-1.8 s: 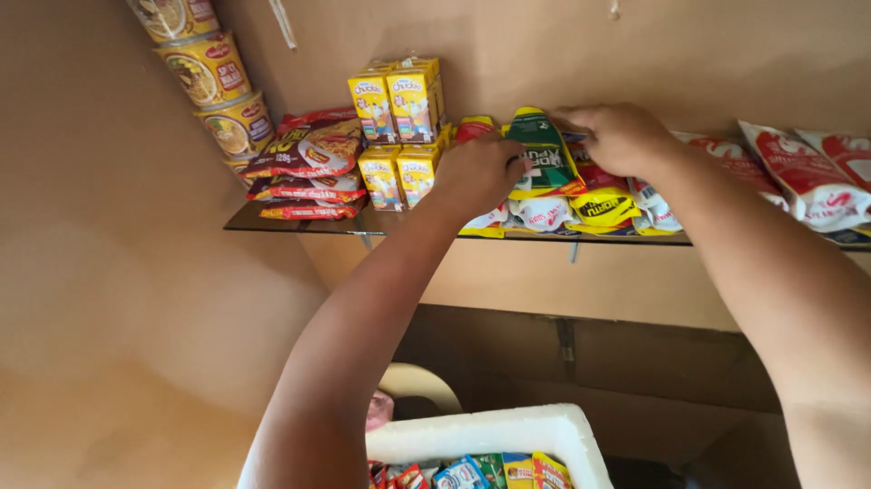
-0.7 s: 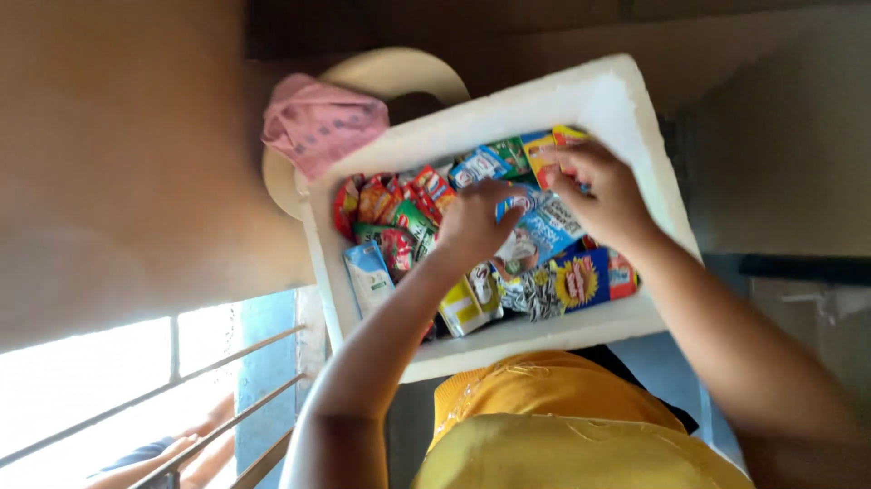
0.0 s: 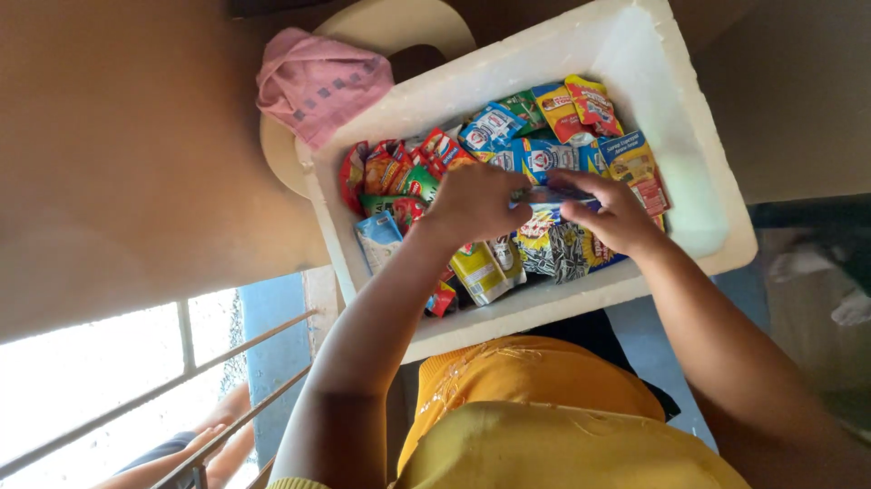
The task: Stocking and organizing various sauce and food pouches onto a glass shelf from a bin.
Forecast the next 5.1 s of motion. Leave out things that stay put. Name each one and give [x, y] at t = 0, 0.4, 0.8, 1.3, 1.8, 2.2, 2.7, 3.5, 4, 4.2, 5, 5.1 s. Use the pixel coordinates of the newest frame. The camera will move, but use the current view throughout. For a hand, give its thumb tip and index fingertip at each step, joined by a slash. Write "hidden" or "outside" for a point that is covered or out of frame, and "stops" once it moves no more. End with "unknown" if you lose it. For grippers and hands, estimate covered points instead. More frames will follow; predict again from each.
red and white soy sauce pouch: hidden hidden hidden hidden [399, 283] [397, 265] [462, 223] [728, 109] hidden hidden hidden hidden
blue and white coconut milk pouch: [544, 197] [524, 202] [512, 202] [521, 182] [535, 183] [546, 186] [542, 184] [529, 194] stops
blue and white coconut milk pouch: [380, 242] [380, 242] [380, 242] [380, 242] [399, 192] [444, 158] stops
left hand: [526, 207]/[525, 188] [528, 146]/[500, 145] [472, 146]/[471, 140] [469, 290]/[463, 247] [436, 190]/[424, 179] [409, 230]/[383, 228] [452, 239]/[460, 224] [636, 73]/[627, 55] outside unknown
right hand: [558, 197]/[555, 171] [533, 192]/[527, 185] [531, 181]/[519, 183] [537, 161]/[526, 166] [550, 163]/[539, 162] [565, 163]/[555, 169] [534, 176]/[524, 179] [711, 76]/outside outside unknown

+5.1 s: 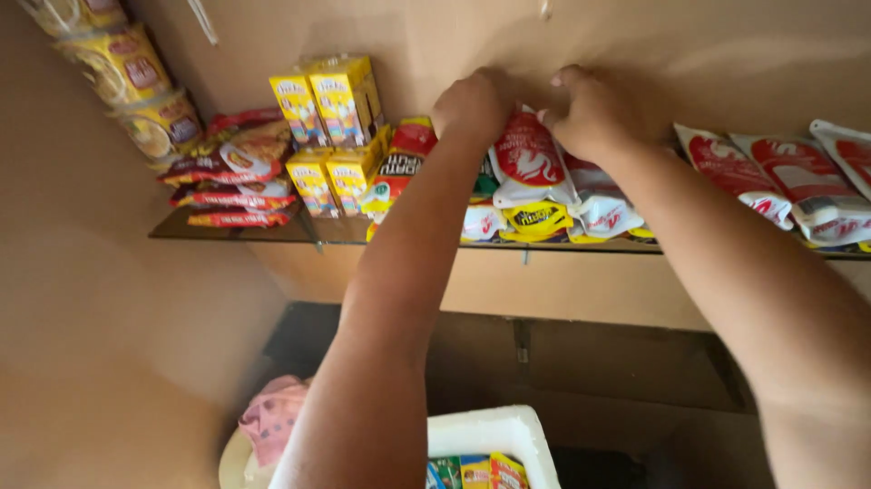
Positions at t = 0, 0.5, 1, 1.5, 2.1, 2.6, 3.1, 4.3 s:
red and white soy sauce pouch: [528, 160] [521, 153] hidden hidden hidden hidden hidden [527, 131]
blue and white coconut milk pouch: outside outside outside outside [442, 471] outside [406, 485] [461, 483]
left hand: [515, 97]/[492, 85] [493, 115]/[490, 109] unknown
right hand: [538, 117]/[555, 83] [510, 196]/[523, 140] unknown

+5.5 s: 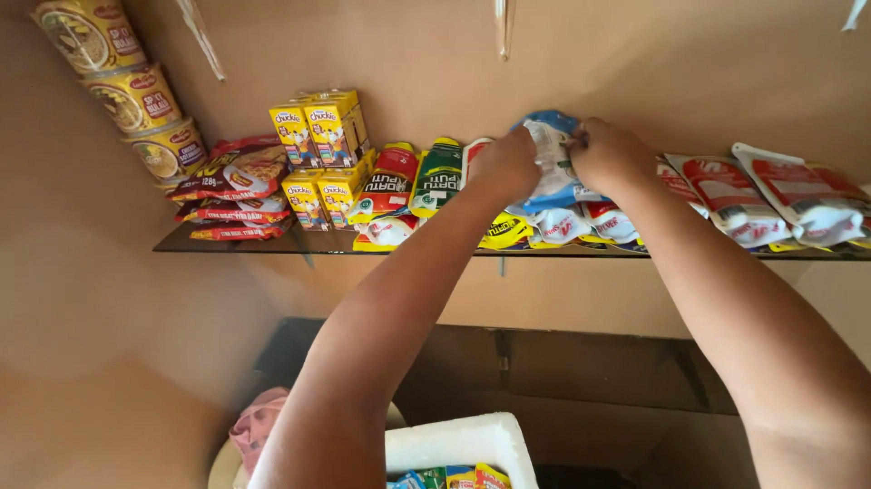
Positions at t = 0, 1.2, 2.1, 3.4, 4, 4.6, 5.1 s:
blue and white coconut milk pouch: [551, 160] hidden hidden hidden hidden [523, 154] [523, 154]
blue and white coconut milk pouch: [378, 461] [378, 461] [378, 461] [414, 408] [412, 442] [495, 302] [595, 130]
left hand: [536, 166]/[523, 143] [422, 404]/[420, 396] [387, 473]/[392, 457] [388, 451]/[372, 444] [388, 441]/[383, 418] [481, 345]/[473, 312] [591, 142]/[567, 98]
right hand: [571, 143]/[579, 136] [430, 380]/[426, 377] outside/[415, 479] [438, 419]/[430, 425] [404, 469]/[418, 451] [511, 318]/[528, 279] [596, 127]/[611, 101]

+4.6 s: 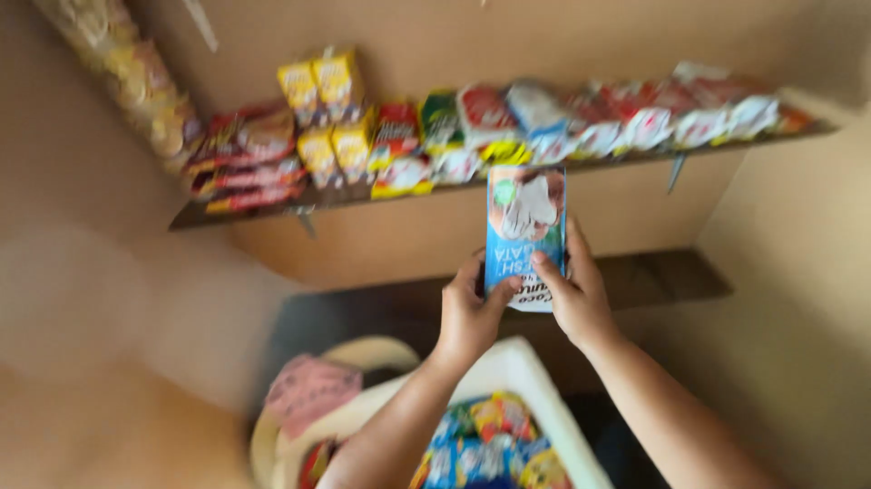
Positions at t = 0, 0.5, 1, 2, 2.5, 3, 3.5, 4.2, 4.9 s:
blue and white coconut milk pouch: [525, 238] [590, 65] [572, 102] [594, 65] stops
green and red tomato sauce pouch: [346, 466] [346, 466] [346, 466] [346, 466] [346, 466] [346, 466] [380, 425] [428, 390] [397, 385]
left hand: [519, 279]/[504, 252] [592, 75]/[563, 35] [588, 104]/[560, 91] [571, 144]/[559, 90] [443, 297]/[438, 283] [406, 453]/[375, 417] [363, 426]/[354, 400] [414, 412]/[408, 394] [368, 391]/[372, 388]
right hand: [545, 248]/[550, 213] [590, 62]/[599, 36] [571, 95]/[573, 87] [579, 79]/[574, 64] [429, 286]/[424, 277] [397, 437]/[391, 421] [401, 412]/[398, 419] [432, 372]/[427, 369] [426, 394]/[419, 405]

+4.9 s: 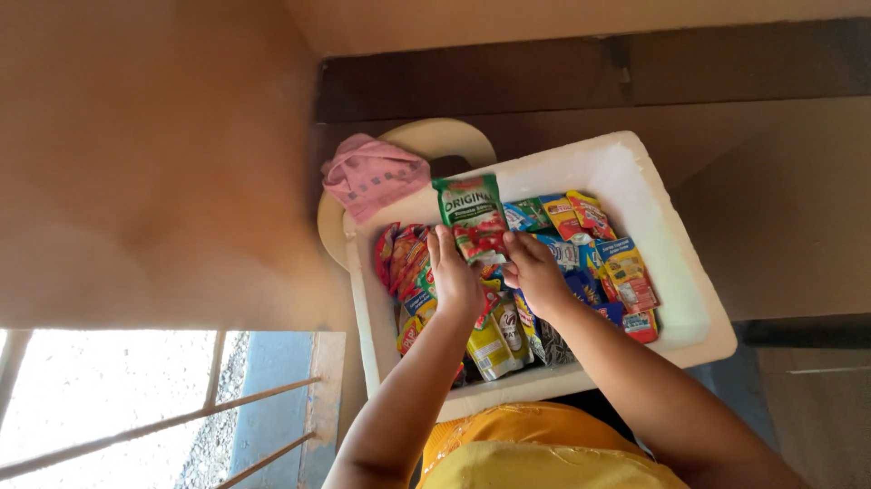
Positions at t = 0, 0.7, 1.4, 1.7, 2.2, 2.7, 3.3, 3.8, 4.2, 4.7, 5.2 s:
green and red tomato sauce pouch: [474, 220] [490, 249] [549, 209] [775, 74] hidden outside outside stops
green and red tomato sauce pouch: [469, 278] [469, 278] [469, 278] [469, 278] [469, 278] [469, 278] [469, 278] [469, 278] [469, 278] [469, 278] [446, 252]
left hand: [442, 224]/[443, 220] [464, 240]/[464, 242] [518, 174]/[502, 171] [700, 142]/[674, 88] outside outside outside outside [553, 176]/[548, 168] [475, 268]/[485, 241] [462, 275]/[462, 234]
right hand: [509, 236]/[498, 245] [521, 265]/[526, 281] [565, 221]/[571, 225] [765, 89]/[734, 102] outside outside outside outside [589, 176]/[579, 167] [514, 291]/[506, 257] [522, 279]/[524, 241]

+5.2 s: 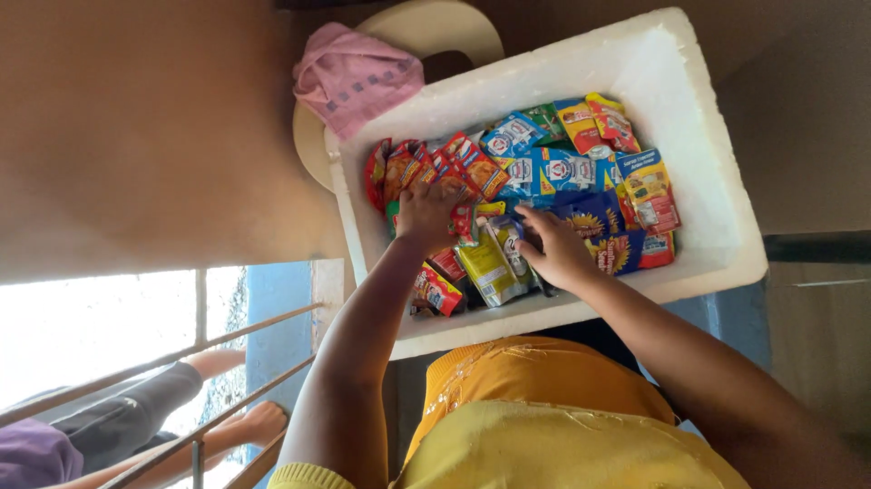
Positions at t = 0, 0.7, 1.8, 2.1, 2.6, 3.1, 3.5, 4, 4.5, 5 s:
green and red tomato sauce pouch: [435, 217] [498, 233] [565, 168] [575, 128] outside hidden hidden hidden hidden hidden
left hand: [454, 241]/[452, 197] [511, 247]/[490, 215] [539, 190]/[539, 182] [567, 174]/[557, 171] outside unknown
right hand: [517, 246]/[519, 205] [523, 231]/[539, 217] [601, 152]/[578, 141] [636, 150]/[613, 172] outside unknown

